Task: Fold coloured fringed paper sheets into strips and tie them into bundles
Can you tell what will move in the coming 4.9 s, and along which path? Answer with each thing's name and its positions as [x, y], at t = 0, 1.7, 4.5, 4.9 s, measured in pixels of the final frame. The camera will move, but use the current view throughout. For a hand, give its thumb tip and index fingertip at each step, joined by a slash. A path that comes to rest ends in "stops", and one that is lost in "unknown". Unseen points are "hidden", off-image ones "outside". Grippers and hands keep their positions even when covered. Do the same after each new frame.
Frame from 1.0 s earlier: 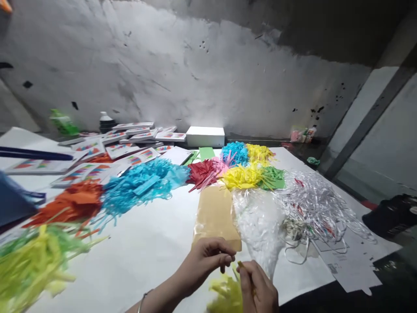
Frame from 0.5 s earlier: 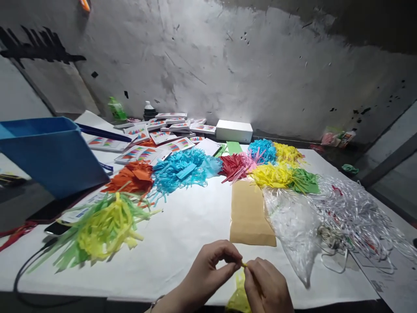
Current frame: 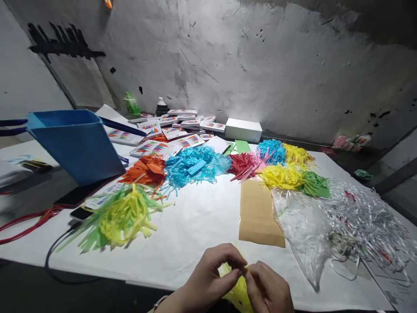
yellow paper tassel: [237, 289] [247, 277] hidden hidden
stack of pink fringed paper: [257, 162] [257, 162] [256, 158] [255, 151]
left hand: [241, 270]/[246, 273] [237, 258]/[235, 270] [258, 166]/[257, 162] [258, 145]/[256, 150]
right hand: [249, 273]/[245, 283] [245, 272]/[241, 274] [276, 201]/[276, 206] [279, 191]/[273, 185]

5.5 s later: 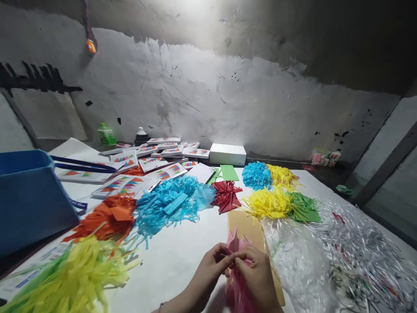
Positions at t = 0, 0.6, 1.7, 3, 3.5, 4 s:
stack of pink fringed paper: [238, 276] [231, 293] [235, 295] [214, 208] [243, 186] [243, 190]
left hand: [237, 254]/[235, 257] [235, 259]/[239, 263] [229, 271]/[236, 273] [226, 176]/[225, 177] [259, 205]/[257, 197] outside
right hand: [234, 254]/[232, 262] [234, 273]/[228, 259] [242, 267]/[231, 263] unknown

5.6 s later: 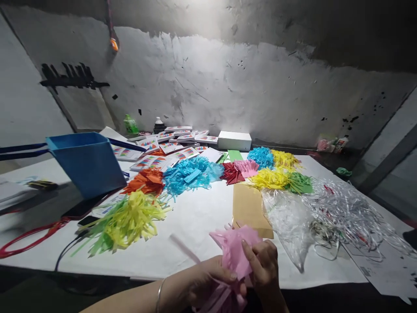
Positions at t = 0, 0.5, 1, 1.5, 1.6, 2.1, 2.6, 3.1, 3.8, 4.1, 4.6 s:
pink fringed paper sheet: [235, 256] [245, 252] [227, 255] [223, 255] [223, 254] [227, 253] [230, 257] [230, 257] [231, 260] [232, 256] [235, 254]
left hand: [239, 283]/[243, 288] [211, 248]/[210, 246] [218, 272]/[223, 273] [198, 272]/[212, 265] [199, 269]/[210, 267] [213, 263]/[218, 257] [224, 274]/[223, 274] [224, 273]/[224, 275] [216, 263]/[224, 272] [216, 249]/[218, 256] [224, 249]/[228, 247]
right hand: [255, 255]/[244, 241] [267, 260]/[250, 242] [239, 274]/[232, 262] [239, 277]/[236, 273] [240, 277]/[236, 273] [242, 279]/[235, 276] [240, 276]/[236, 278] [244, 278]/[237, 277] [251, 278]/[237, 268] [247, 258]/[244, 265] [248, 250]/[248, 260]

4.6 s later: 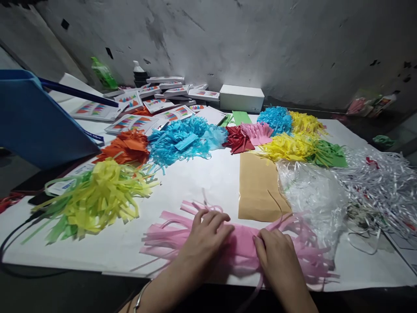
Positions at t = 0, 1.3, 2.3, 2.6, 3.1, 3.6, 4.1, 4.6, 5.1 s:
pink fringed paper sheet: [242, 242] [247, 251] [233, 239] [235, 241] [233, 247] [230, 247] [232, 251] stops
left hand: [227, 237]/[232, 235] [230, 244]/[237, 249] [220, 233]/[220, 241] [228, 239]/[229, 238] [214, 242]/[216, 250] [221, 247]/[221, 249] [221, 247]/[222, 252] [227, 246]/[224, 249] [232, 245]/[231, 250]
right hand: [258, 236]/[258, 247] [333, 266]/[336, 247] [246, 241]/[243, 239] [242, 247]/[236, 251] [256, 247]/[250, 251] [242, 248]/[239, 257] [249, 256]/[242, 260] [253, 247]/[245, 253] [243, 244]/[235, 250]

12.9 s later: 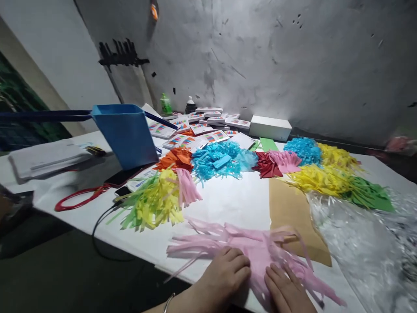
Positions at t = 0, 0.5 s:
pink fringed paper sheet: [257, 256] [256, 265]
left hand: [251, 284]/[257, 283] [244, 272]/[240, 248]
right hand: [275, 291]/[260, 276] [279, 300]/[264, 287]

